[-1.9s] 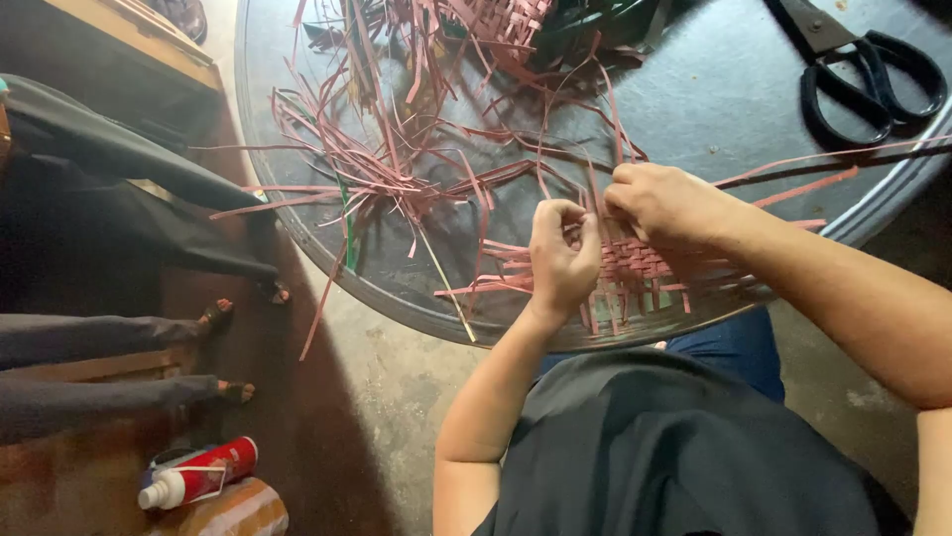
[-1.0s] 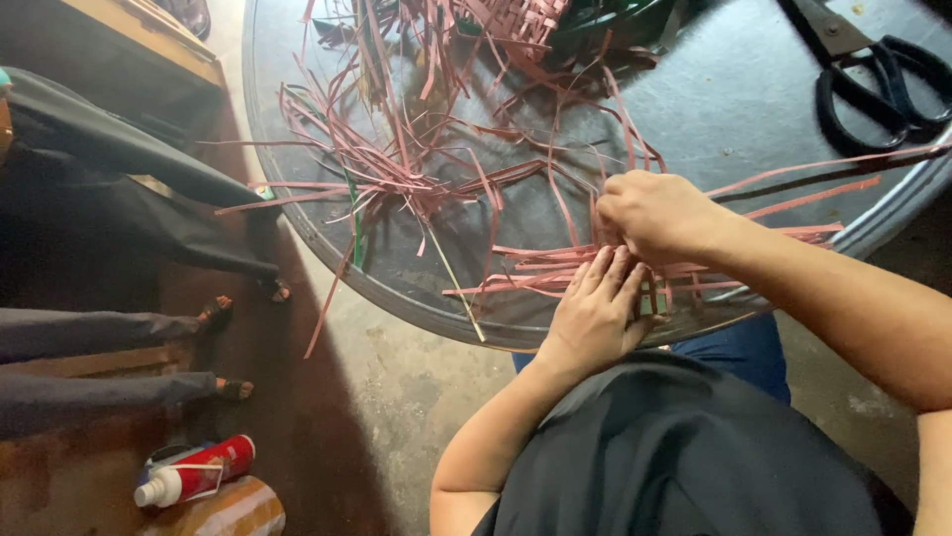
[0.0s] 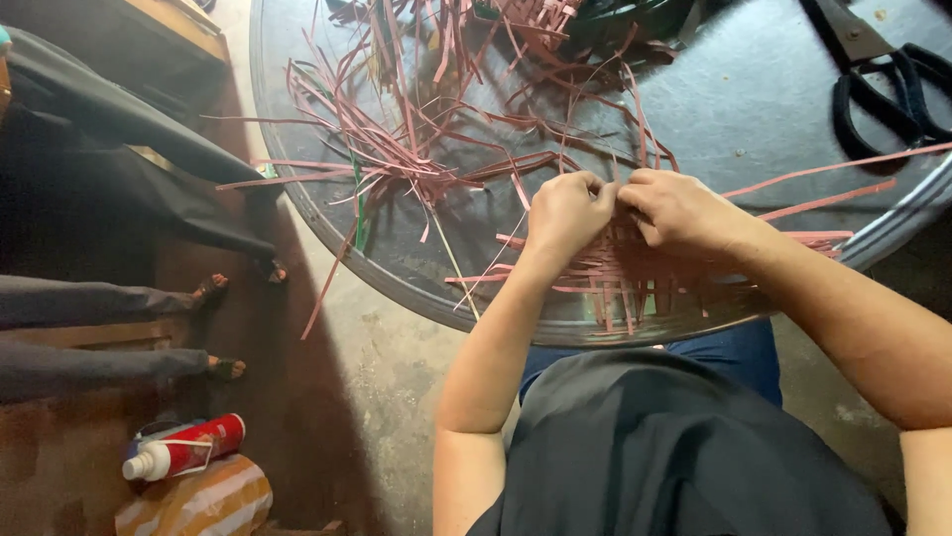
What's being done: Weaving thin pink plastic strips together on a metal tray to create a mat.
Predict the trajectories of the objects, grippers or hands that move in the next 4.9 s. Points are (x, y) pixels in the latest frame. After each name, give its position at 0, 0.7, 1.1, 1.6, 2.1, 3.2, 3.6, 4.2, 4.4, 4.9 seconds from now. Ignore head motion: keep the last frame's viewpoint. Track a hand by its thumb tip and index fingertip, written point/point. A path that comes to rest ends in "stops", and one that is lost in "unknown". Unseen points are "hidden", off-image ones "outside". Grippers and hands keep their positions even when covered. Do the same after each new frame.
long pink plastic strip: (796, 174) (801, 172) (799, 170) (801, 170) (803, 173) (801, 180) (801, 180) (779, 193) (772, 198) (767, 199)
left hand: (612, 188)/(602, 197) (614, 190)/(606, 197) (614, 190)/(607, 195) (602, 196)/(608, 196) (609, 201)/(605, 200) (600, 211)/(611, 199) (604, 227)/(607, 213) (600, 234)/(599, 230) (601, 234)/(600, 230) (579, 238)/(590, 207)
right hand: (635, 213)/(630, 209) (635, 212)/(634, 209) (632, 211)/(635, 209) (633, 211)/(633, 209) (630, 210)/(634, 208) (628, 209)/(632, 210) (627, 209)/(629, 210) (750, 187)/(764, 185) (756, 203)/(754, 198) (739, 205)/(736, 204)

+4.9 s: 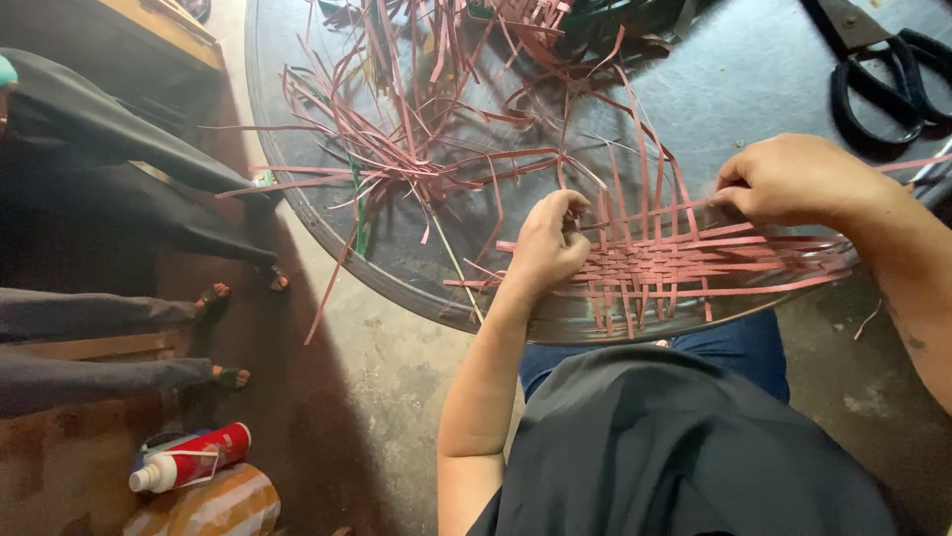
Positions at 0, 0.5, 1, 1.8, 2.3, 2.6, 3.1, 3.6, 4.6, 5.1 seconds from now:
long pink plastic strip: (762, 194) (759, 192) (755, 187) (743, 183) (750, 173) (753, 171) (740, 184) (728, 184) (684, 199) (674, 200)
left hand: (573, 238)/(584, 207) (563, 218)/(568, 196) (568, 212)/(542, 174) (560, 206)/(543, 175) (549, 206)/(545, 175) (554, 210)/(543, 175) (551, 217)/(545, 176) (563, 213)/(550, 179) (655, 317)/(643, 257) (656, 315)/(644, 259)
right hand: (734, 199)/(731, 198) (742, 199)/(736, 191) (644, 278)/(634, 259) (603, 225)/(609, 228) (583, 223)/(593, 223) (680, 168)/(675, 171) (713, 196)/(728, 194) (730, 181)/(735, 178) (674, 207)/(674, 203) (691, 211)/(705, 194)

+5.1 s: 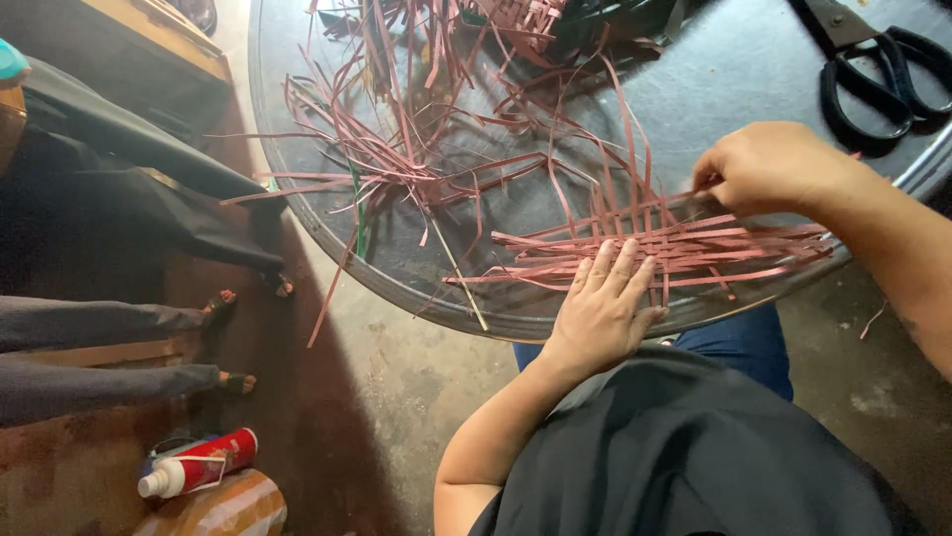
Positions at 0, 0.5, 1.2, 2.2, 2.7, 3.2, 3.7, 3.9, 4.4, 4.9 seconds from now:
pink woven strip mat: (632, 253) (636, 249) (642, 232) (625, 235) (628, 239) (631, 236) (628, 234) stops
long pink plastic strip: (677, 198) (668, 177) (668, 177) (668, 177) (668, 177) (668, 177) (668, 177) (668, 177) (666, 171) (660, 178)
left hand: (661, 312)/(648, 257) (640, 302)/(649, 248) (651, 258)/(654, 234) (587, 280)/(600, 251) (585, 278)/(605, 252) (593, 270)/(608, 251) (604, 269)/(618, 227) (644, 269)/(635, 222) (641, 271)/(637, 230) (645, 278)/(621, 226)
right hand: (693, 209)/(707, 192) (731, 286)/(727, 265) (710, 264)/(708, 248) (678, 264)/(664, 239) (688, 271)/(663, 243) (685, 261)/(667, 242) (685, 259)/(667, 242) (679, 254)/(667, 238) (619, 194)/(610, 189) (620, 207)/(610, 198)

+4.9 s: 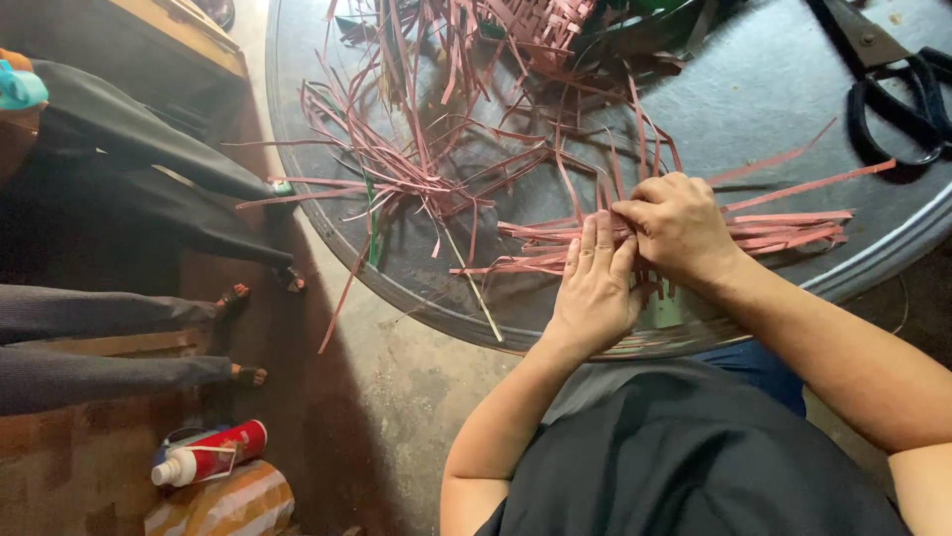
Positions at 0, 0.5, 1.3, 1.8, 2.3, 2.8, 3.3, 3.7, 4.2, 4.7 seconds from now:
long pink plastic strip: (669, 194) (675, 200) (679, 204) (679, 207) (682, 207) (682, 211) (676, 217) hidden hidden hidden
left hand: (652, 291)/(628, 237) (653, 288)/(627, 238) (649, 289)/(627, 244) (649, 291)/(627, 242) (654, 291)/(631, 244) (651, 292)/(633, 245) (651, 288)/(636, 240) (633, 288)/(632, 231) (629, 294)/(634, 234) (581, 261)/(577, 226)
right hand: (628, 218)/(618, 209) (645, 232)/(648, 200) (642, 236)/(650, 198) (646, 240)/(654, 204) (647, 241)/(657, 208) (647, 238)/(657, 214) (693, 257)/(690, 221) (640, 271)/(646, 227) (645, 288)/(640, 221) (638, 281)/(639, 222)

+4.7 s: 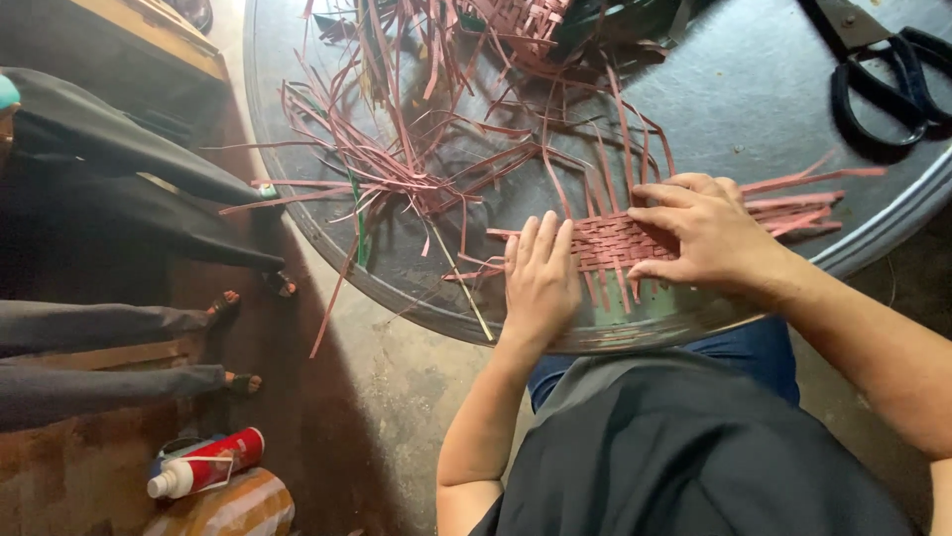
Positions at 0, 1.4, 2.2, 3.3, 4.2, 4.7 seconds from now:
pink woven strip mat: (614, 240) (625, 237) (628, 238) (630, 245) (639, 239) (637, 240)
left hand: (575, 256)/(569, 220) (583, 258)/(577, 219) (583, 256)/(577, 218) (632, 274)/(634, 243) (649, 270)/(657, 219) (653, 275)/(657, 226)
right hand: (633, 274)/(632, 215) (595, 265)/(606, 216) (632, 254)/(654, 199) (648, 282)/(647, 230) (696, 259)/(689, 196) (682, 268)/(680, 202)

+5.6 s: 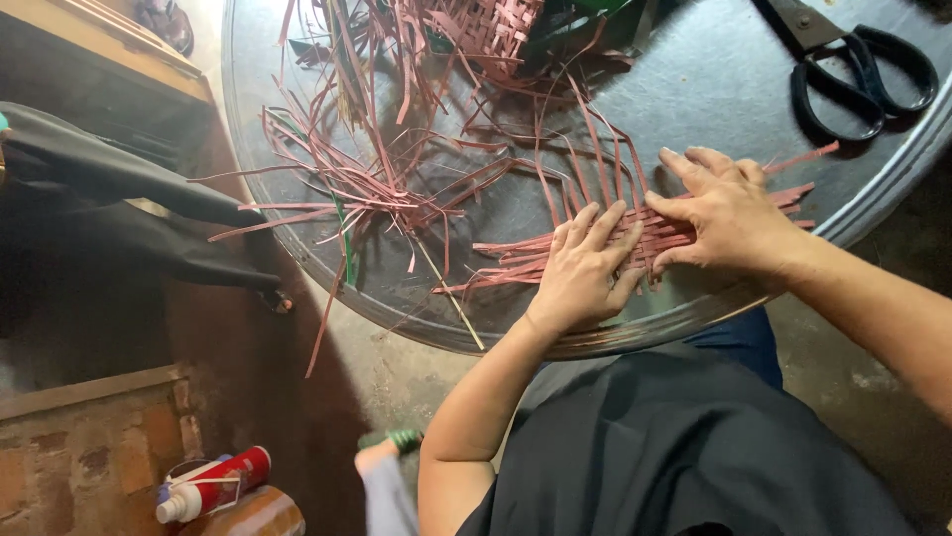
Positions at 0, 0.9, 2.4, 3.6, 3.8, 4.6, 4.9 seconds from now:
pink woven strip mat: (617, 238) (599, 246) (576, 257) (591, 241) stops
pink plastic strip: hidden hidden (400, 195) (694, 262) (622, 277) (655, 344) (668, 270)
left hand: (638, 272)/(637, 224) (554, 218)/(556, 186) (580, 278)/(571, 270) (600, 293)/(614, 289) (599, 288)/(601, 253) (619, 268)/(627, 264) (583, 267)/(594, 246)
right hand: (662, 271)/(650, 201) (609, 297)/(599, 262) (406, 191)/(403, 196) (782, 293)/(772, 257) (675, 286)/(672, 300) (704, 318)/(657, 252) (803, 288)/(779, 269)

